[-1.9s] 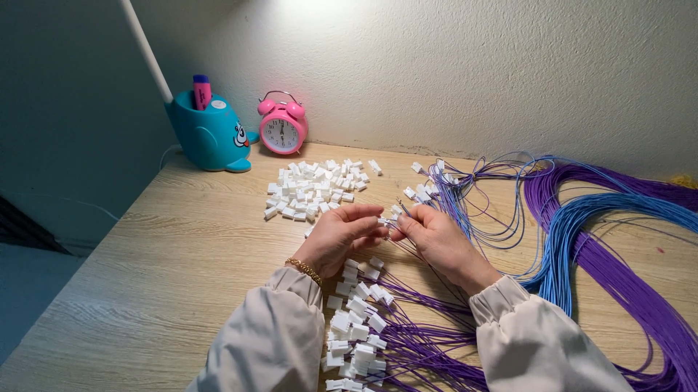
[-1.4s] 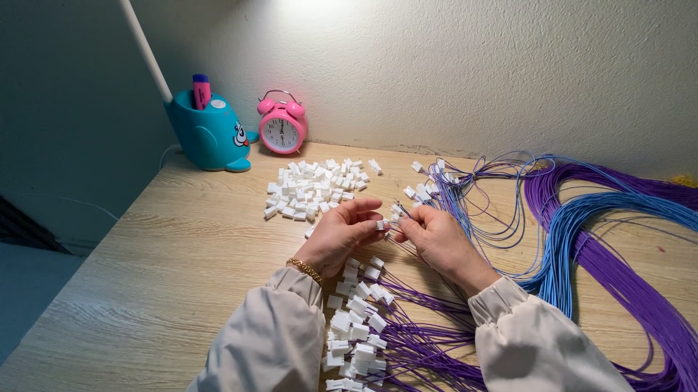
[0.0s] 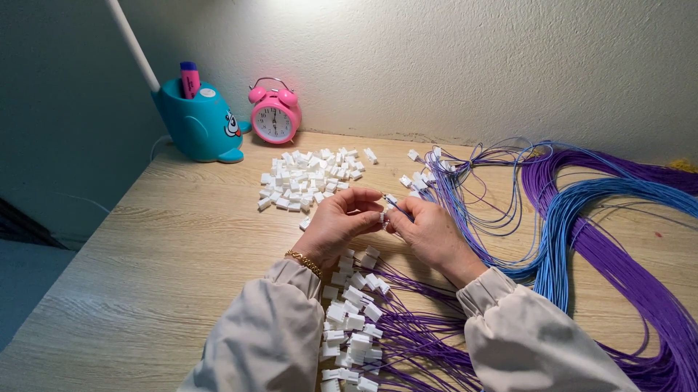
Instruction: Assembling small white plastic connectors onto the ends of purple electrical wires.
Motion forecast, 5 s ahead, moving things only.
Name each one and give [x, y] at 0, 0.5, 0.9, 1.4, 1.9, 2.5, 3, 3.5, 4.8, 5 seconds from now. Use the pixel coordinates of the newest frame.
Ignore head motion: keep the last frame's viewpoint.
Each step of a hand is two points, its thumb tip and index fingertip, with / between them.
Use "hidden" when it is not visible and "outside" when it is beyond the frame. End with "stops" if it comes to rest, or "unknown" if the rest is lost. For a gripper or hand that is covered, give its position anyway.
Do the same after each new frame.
white connector on purple wire: hidden hidden [374, 257] [385, 216] [386, 220] [378, 222] [378, 221] [378, 223] [384, 221] [379, 221]
small bunch of blue wires: [399, 209] [390, 220] [393, 219] [395, 215] [399, 217] [404, 213] [405, 211] [408, 211] [401, 205] [386, 224]
left hand: [383, 217]/[378, 196] [368, 215]/[369, 201] [373, 256]/[377, 251] [385, 220]/[387, 211] [382, 221]/[385, 221] [374, 211]/[383, 209] [374, 210]/[382, 208] [374, 212]/[383, 209] [382, 214]/[385, 209] [378, 219]/[371, 211]
right hand: [389, 214]/[389, 222] [386, 226]/[381, 235] [391, 225]/[385, 230] [396, 220]/[394, 228] [398, 222]/[396, 221] [398, 229]/[403, 229] [401, 229]/[404, 229] [400, 228]/[403, 229] [402, 211]/[397, 212] [387, 230]/[378, 236]

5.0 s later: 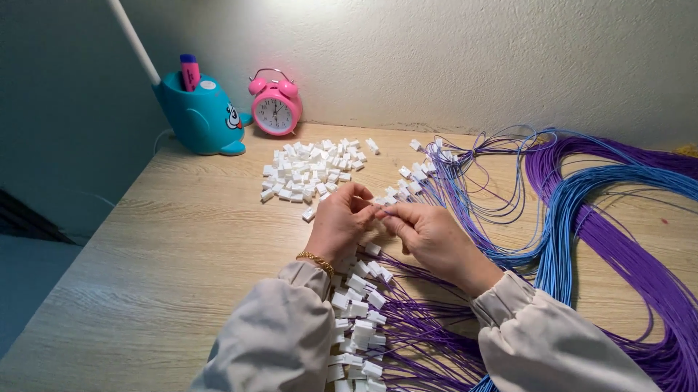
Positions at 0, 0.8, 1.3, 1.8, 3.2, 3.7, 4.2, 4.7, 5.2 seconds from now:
white connector on purple wire: hidden [383, 220] [385, 217] [379, 215] [376, 218] [378, 217] [384, 205] [400, 202] [400, 192]
small bunch of blue wires: [387, 212] [393, 219] [392, 217] [397, 217] [394, 222] [390, 219] [389, 203] [407, 202] [405, 195]
left hand: [379, 208]/[372, 200] [380, 235]/[384, 228] [379, 215]/[384, 214] [380, 207]/[383, 214] [380, 195]/[381, 226] [382, 197]/[380, 228] [381, 198]/[377, 220] [362, 215]/[370, 211] [369, 220]/[378, 209]
right hand: [387, 218]/[379, 225] [399, 214]/[394, 227] [396, 224]/[391, 223] [403, 225]/[405, 223] [403, 224]/[406, 225] [395, 221]/[400, 223] [390, 204]/[383, 201] [413, 199]/[406, 198] [410, 196]/[403, 191]

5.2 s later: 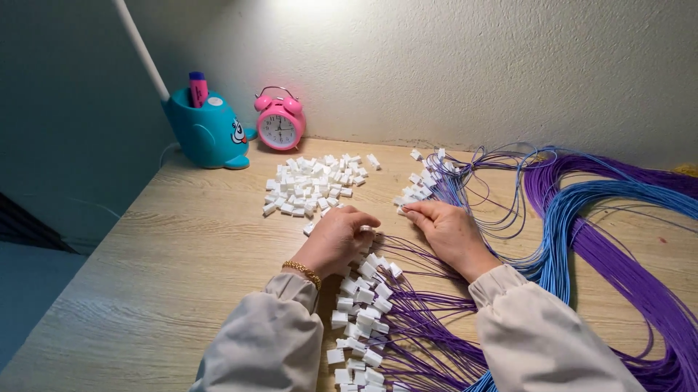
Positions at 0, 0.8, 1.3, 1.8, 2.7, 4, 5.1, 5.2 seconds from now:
white connector on purple wire: [365, 229] [372, 217] [373, 217] [373, 219] [378, 220] [382, 217] hidden hidden
small bunch of blue wires: [406, 210] [390, 217] [389, 220] [388, 221] [389, 221] hidden hidden hidden
left hand: [370, 234]/[379, 224] [372, 215]/[379, 199] [370, 216]/[377, 197] [370, 216]/[378, 198] [376, 217]/[380, 200] [368, 241]/[370, 231] [381, 223]/[391, 214] [383, 224]/[390, 216]
right hand: [410, 211]/[404, 206] [396, 216]/[394, 217] [396, 222]/[399, 223] [395, 225]/[399, 225] [395, 223]/[398, 225] [392, 228]/[393, 221] [483, 385]/[486, 380] [481, 387]/[483, 376]

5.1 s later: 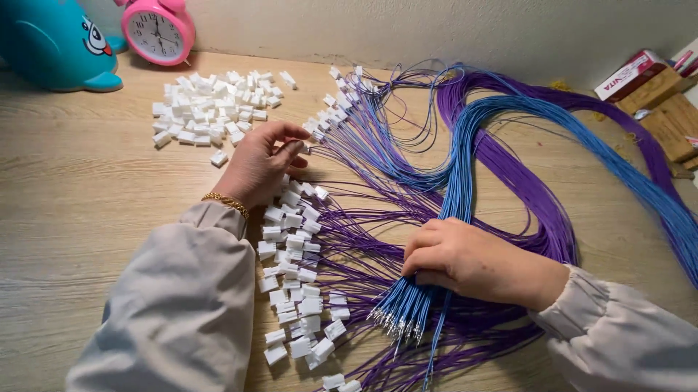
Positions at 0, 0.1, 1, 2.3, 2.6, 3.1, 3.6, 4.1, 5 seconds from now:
small bunch of blue wires: [409, 285] [405, 281] [335, 132] [327, 124] [328, 127] [324, 131] [326, 129] [325, 133] [317, 136]
left hand: [302, 144]/[311, 133] [304, 145]/[311, 136] [305, 147]/[310, 132] [298, 144]/[298, 122] [298, 146]/[298, 121] [303, 148]/[298, 125] [305, 148]/[301, 125] [308, 148]/[302, 126] [294, 163]/[292, 153]
right hand: [409, 279]/[411, 275] [407, 282]/[408, 272] [342, 137]/[340, 152] [325, 135]/[324, 141] [324, 139]/[327, 144] [322, 142]/[326, 148] [321, 144]/[324, 146] [320, 146]/[323, 150] [322, 142]/[316, 151]

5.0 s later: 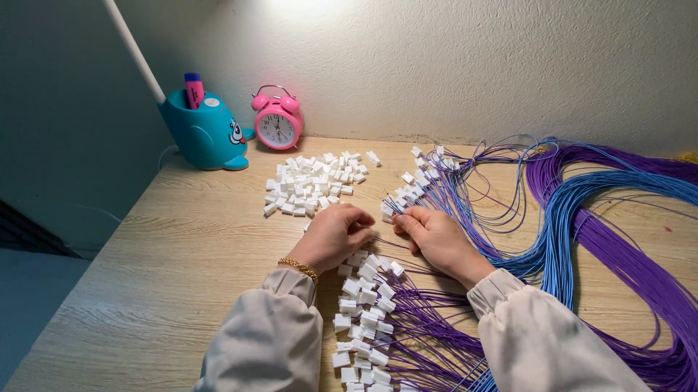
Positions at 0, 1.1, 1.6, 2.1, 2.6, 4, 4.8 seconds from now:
small bunch of blue wires: [397, 211] [402, 209] [404, 209] [412, 208] [413, 210] [411, 206] [405, 211]
left hand: [375, 235]/[373, 224] [382, 211]/[385, 211] [382, 210]/[383, 207] [385, 215]/[384, 214] [390, 219]/[390, 214] [374, 202]/[378, 212] [381, 203]/[382, 217]

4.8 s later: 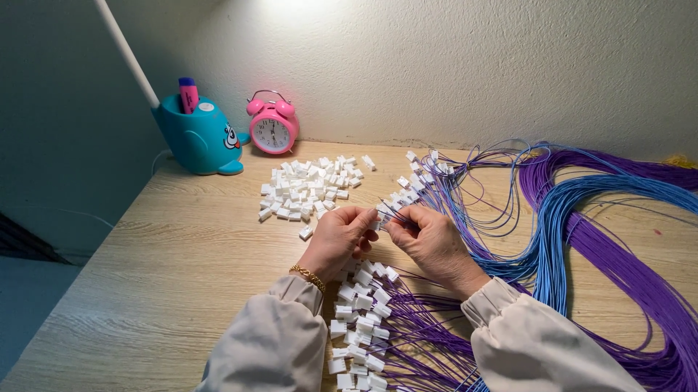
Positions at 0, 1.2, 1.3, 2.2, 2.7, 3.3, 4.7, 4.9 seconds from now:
small bunch of blue wires: [400, 216] [391, 243] [392, 240] [391, 228] [390, 226] [402, 213] [399, 220] [399, 221]
left hand: [377, 208]/[377, 221] [369, 218]/[375, 222] [364, 218]/[373, 219] [379, 226]/[382, 217] [378, 221]/[378, 222] [372, 218]/[379, 219] [370, 205]/[375, 224] [370, 205]/[375, 224]
right hand: [389, 229]/[393, 227] [385, 269]/[392, 273] [389, 265]/[395, 272] [390, 233]/[392, 246] [388, 235]/[389, 246] [395, 222]/[397, 219] [393, 230]/[398, 231] [392, 230]/[396, 233]

